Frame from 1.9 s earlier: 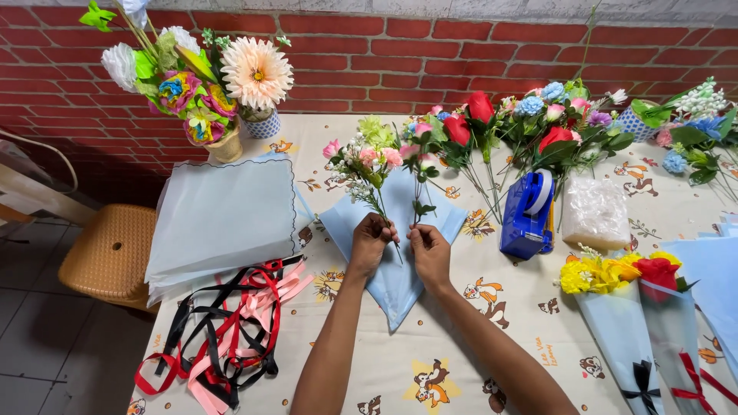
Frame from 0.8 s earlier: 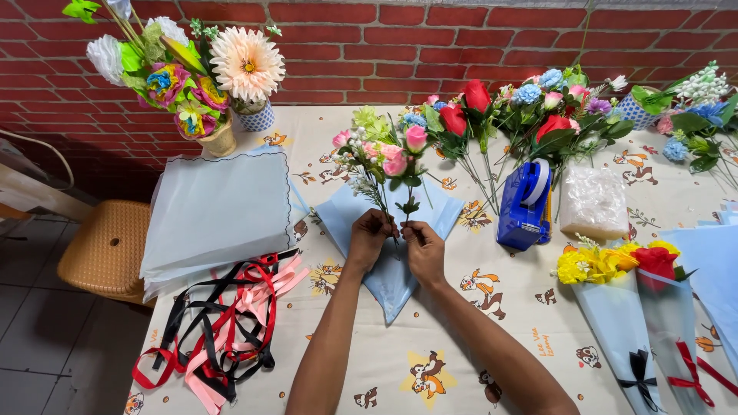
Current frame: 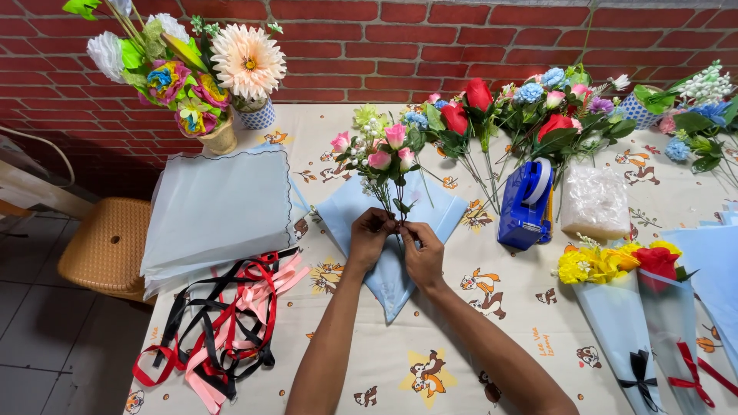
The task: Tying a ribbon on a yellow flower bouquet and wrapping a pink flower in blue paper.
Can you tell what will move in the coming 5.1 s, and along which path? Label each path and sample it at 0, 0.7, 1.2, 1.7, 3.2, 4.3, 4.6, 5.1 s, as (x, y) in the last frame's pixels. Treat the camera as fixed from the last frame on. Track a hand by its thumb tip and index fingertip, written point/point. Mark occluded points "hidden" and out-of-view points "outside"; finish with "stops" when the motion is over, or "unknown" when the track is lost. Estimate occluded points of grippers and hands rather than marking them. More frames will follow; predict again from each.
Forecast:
pink flower bouquet: (382, 166) (378, 172) (368, 179) (354, 185) (360, 191) (380, 179) (392, 178) (407, 188)
left hand: (393, 218)/(389, 220) (393, 221)/(389, 225) (395, 223)/(386, 223) (396, 224)/(392, 219) (400, 227)/(394, 224) (397, 233)/(392, 237) (400, 230)/(397, 233) (403, 235)/(410, 228)
right hand: (405, 226)/(401, 226) (404, 227)/(402, 226) (402, 232)/(400, 228) (393, 238)/(392, 235) (400, 229)/(401, 229) (389, 238)/(394, 246) (395, 237)/(395, 243) (402, 235)/(400, 245)

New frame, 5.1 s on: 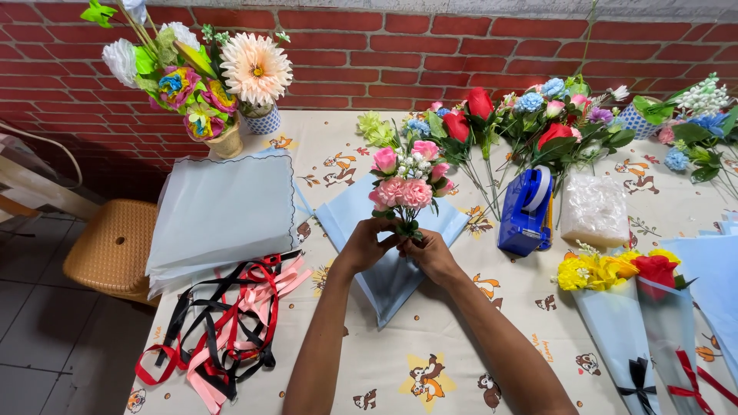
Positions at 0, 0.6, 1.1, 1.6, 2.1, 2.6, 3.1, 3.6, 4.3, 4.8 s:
pink flower bouquet: (408, 191) (396, 188) (390, 182) (389, 181) (394, 177) (393, 176) (372, 171) (348, 189) (343, 209) (341, 209)
left hand: (403, 237)/(410, 230) (405, 225)/(406, 216) (400, 210)/(398, 226) (393, 217)/(396, 220) (412, 237)/(404, 225) (409, 232)/(408, 231) (406, 223)/(404, 222) (408, 224)/(404, 221) (402, 221)/(401, 231) (399, 227)/(398, 226)
right hand: (402, 237)/(400, 247) (402, 238)/(398, 244) (402, 239)/(399, 240) (401, 239)/(399, 241) (405, 237)/(403, 240) (407, 233)/(403, 239) (401, 234)/(403, 238) (407, 231)/(405, 230) stops

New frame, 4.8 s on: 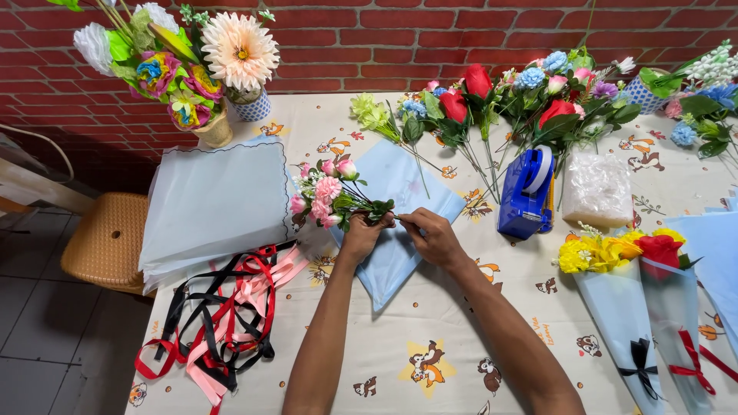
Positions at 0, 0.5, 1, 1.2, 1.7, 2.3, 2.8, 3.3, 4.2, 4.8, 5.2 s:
pink flower bouquet: (334, 198) (332, 200) (331, 201) (327, 202) (328, 202) (329, 201) (327, 202) (328, 209) (335, 214) (336, 213) (330, 209)
right hand: (405, 221)/(398, 218) (405, 219)/(399, 214) (405, 217)/(402, 212) (420, 211)/(423, 195) (538, 204)/(544, 206) (529, 208)/(531, 213) (535, 237)/(532, 242) (407, 219)/(401, 218) (399, 213)/(393, 220) (397, 213)/(391, 228) (402, 210)/(400, 212)

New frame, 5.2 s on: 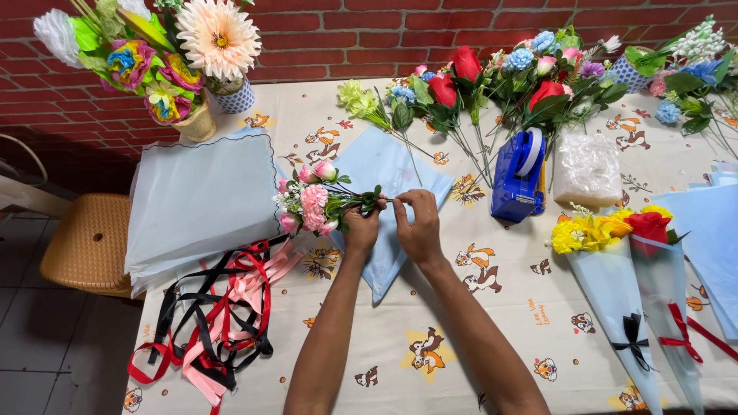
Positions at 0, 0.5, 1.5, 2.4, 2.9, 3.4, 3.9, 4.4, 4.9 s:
pink flower bouquet: (323, 201) (328, 202) (330, 197) (326, 194) (324, 191) (323, 186) (324, 181) (333, 171) (335, 156)

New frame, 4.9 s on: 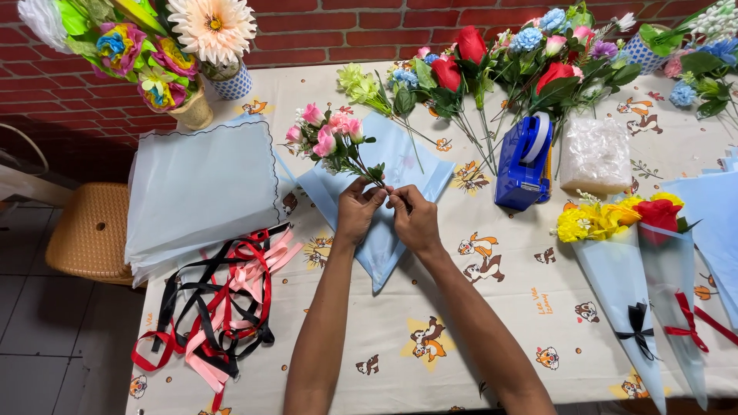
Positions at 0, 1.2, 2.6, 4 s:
pink flower bouquet: (334, 143) (364, 130) (381, 131) (381, 132)
left hand: (388, 191)/(381, 175) (385, 194)/(364, 177) (396, 199)/(384, 183) (391, 200)/(377, 184)
right hand: (392, 194)/(391, 199) (384, 202)/(385, 206) (392, 205)/(394, 205) (382, 214)/(382, 214)

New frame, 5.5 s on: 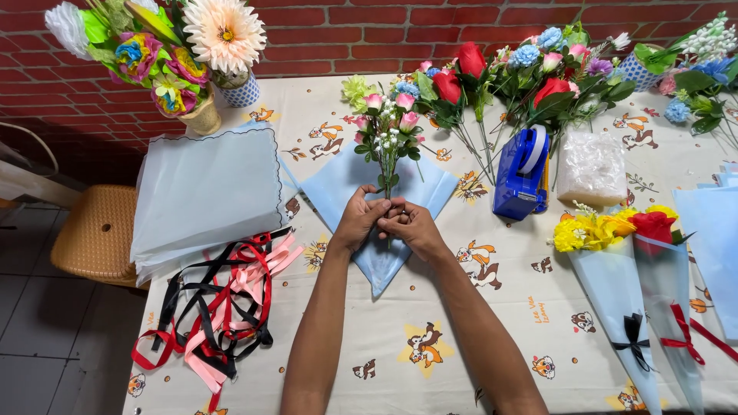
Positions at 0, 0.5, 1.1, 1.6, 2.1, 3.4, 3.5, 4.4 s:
pink flower bouquet: (387, 138) (384, 137) (379, 138) (393, 141) (411, 137) (382, 151) (375, 151) (372, 152)
left hand: (390, 200)/(378, 190) (391, 198)/(374, 191) (392, 199)/(371, 190) (375, 199)/(379, 192) (387, 253)/(380, 247) (413, 293)/(385, 233) (413, 293)/(381, 235) (409, 273)/(372, 232)
right hand: (378, 220)/(386, 215) (380, 214)/(384, 212) (381, 216)/(378, 217) (388, 209)/(383, 208) (400, 204)/(395, 200) (382, 213)/(377, 211) (383, 212)/(378, 212) (381, 215)/(385, 207)

